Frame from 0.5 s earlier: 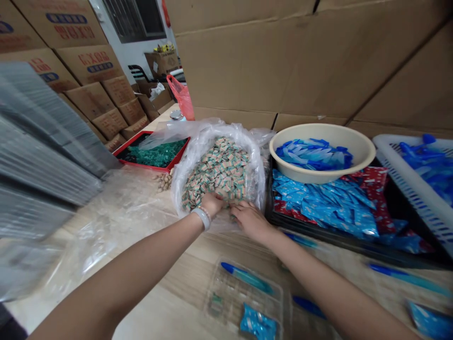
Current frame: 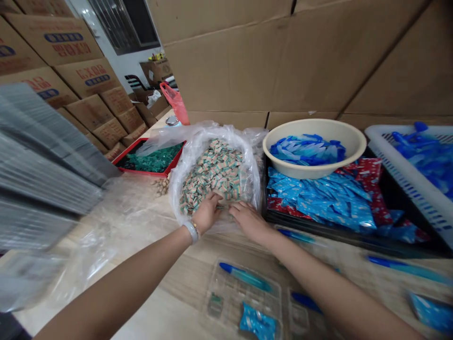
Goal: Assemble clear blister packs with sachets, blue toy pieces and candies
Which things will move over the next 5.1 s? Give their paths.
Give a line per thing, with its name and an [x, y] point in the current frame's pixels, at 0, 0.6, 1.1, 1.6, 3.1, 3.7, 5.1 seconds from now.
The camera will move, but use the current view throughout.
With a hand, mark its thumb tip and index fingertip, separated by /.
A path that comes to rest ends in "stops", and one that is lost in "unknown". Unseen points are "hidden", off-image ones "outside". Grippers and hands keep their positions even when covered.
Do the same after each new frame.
left hand: [219, 209]/[225, 200] [217, 209]/[220, 208] [218, 211]/[222, 210] [223, 214]/[224, 211] unknown
right hand: [234, 216]/[229, 217] [232, 212]/[227, 214] [225, 216]/[222, 216] [228, 217]/[225, 217] outside outside outside

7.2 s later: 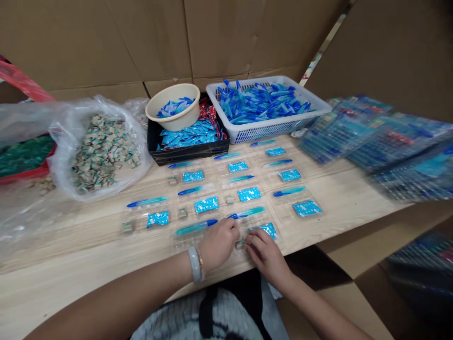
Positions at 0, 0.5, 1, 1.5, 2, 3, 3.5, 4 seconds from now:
left hand: [239, 237]/[238, 244] [240, 240]/[238, 249] [238, 235]/[237, 241] [238, 244]/[238, 246] [233, 242]/[231, 240] [161, 185]/[168, 183] stops
right hand: [249, 245]/[244, 244] [251, 251]/[247, 252] [248, 247]/[243, 245] [245, 244]/[240, 242] [243, 238]/[240, 236] [172, 182]/[171, 186] stops

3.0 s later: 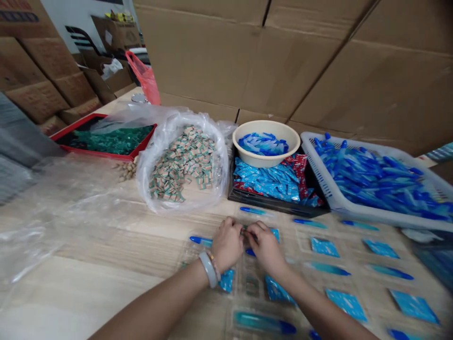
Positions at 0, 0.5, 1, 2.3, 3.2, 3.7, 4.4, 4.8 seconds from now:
left hand: [240, 234]/[244, 232] [240, 234]/[243, 231] [240, 233]/[245, 230] [193, 172]/[193, 165] unknown
right hand: [249, 233]/[246, 237] [250, 231]/[245, 232] [250, 230]/[247, 233] [207, 168]/[206, 164] [201, 189]/[198, 191] [197, 186]/[191, 188] [198, 193]/[195, 194] [202, 195]/[197, 195]

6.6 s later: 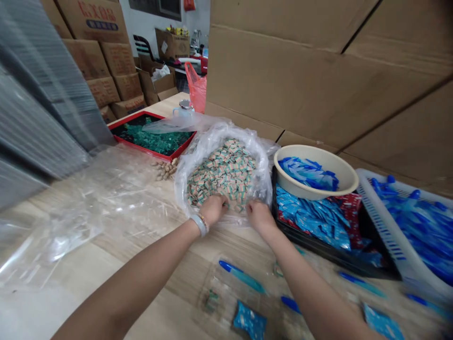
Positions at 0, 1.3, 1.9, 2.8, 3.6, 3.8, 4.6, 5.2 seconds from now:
small stack of beige-green sachets: hidden hidden hidden hidden [225, 216] [224, 210] [295, 258] [373, 310]
small stack of beige-green sachets: hidden hidden hidden hidden [233, 212] [233, 210] [266, 214] outside
left hand: [226, 207]/[228, 207] [224, 210]/[228, 210] [224, 212]/[226, 211] [224, 216]/[226, 213] [225, 220]/[228, 219] [224, 213]/[226, 212] unknown
right hand: [248, 208]/[244, 209] [245, 205]/[239, 203] [236, 203]/[230, 204] [235, 208]/[233, 206] [235, 215]/[231, 212] [234, 214]/[231, 212] [259, 214]/[256, 208] outside

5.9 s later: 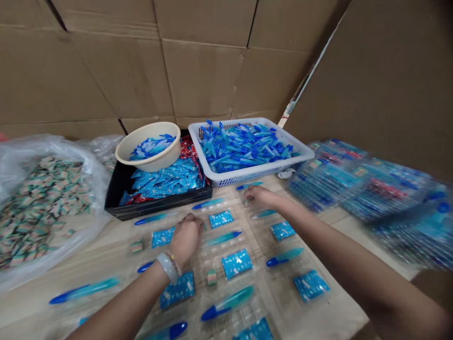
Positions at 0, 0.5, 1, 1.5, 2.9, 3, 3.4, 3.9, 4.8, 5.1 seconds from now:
left hand: [201, 227]/[203, 230] [192, 230]/[199, 232] [196, 227]/[200, 232] [194, 226]/[198, 230] [191, 227]/[196, 231] [192, 227]/[196, 232] [197, 243]/[201, 237] [198, 243]/[203, 232] outside outside/[3, 258]
right hand: [252, 203]/[247, 204] [252, 204]/[247, 203] [250, 201]/[248, 203] [254, 201]/[252, 204] [198, 227]/[198, 230] [199, 226]/[199, 231] [253, 200]/[249, 195] [254, 200]/[248, 191] [20, 223]/[30, 233] [59, 235]/[55, 241]

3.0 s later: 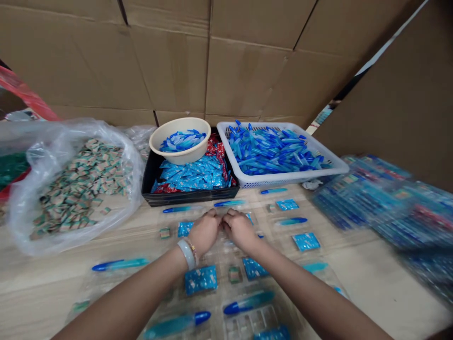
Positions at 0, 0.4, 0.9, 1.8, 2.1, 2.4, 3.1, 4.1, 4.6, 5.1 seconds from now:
small stack of beige-green sachets: [271, 207] [271, 207] [290, 210] hidden hidden hidden hidden hidden hidden hidden
small stack of beige-green sachets: hidden hidden hidden hidden hidden [84, 223] [79, 228] [91, 228] [94, 228] [105, 211]
left hand: [219, 223]/[222, 228] [225, 239]/[227, 233] [226, 239]/[229, 229] [38, 231]/[45, 242] [44, 225]/[56, 222] [50, 237]/[63, 235] [62, 237]/[78, 231] [77, 230]/[91, 224] [74, 230]/[90, 221] [88, 206]/[92, 203]
right hand: [224, 223]/[223, 227] [280, 206]/[275, 200] [282, 206]/[275, 196] [81, 195]/[89, 205] [101, 210]/[97, 215] [86, 225]/[88, 227] [86, 232]/[85, 228] [100, 230]/[90, 225] [101, 229]/[94, 228] [107, 219]/[101, 217]

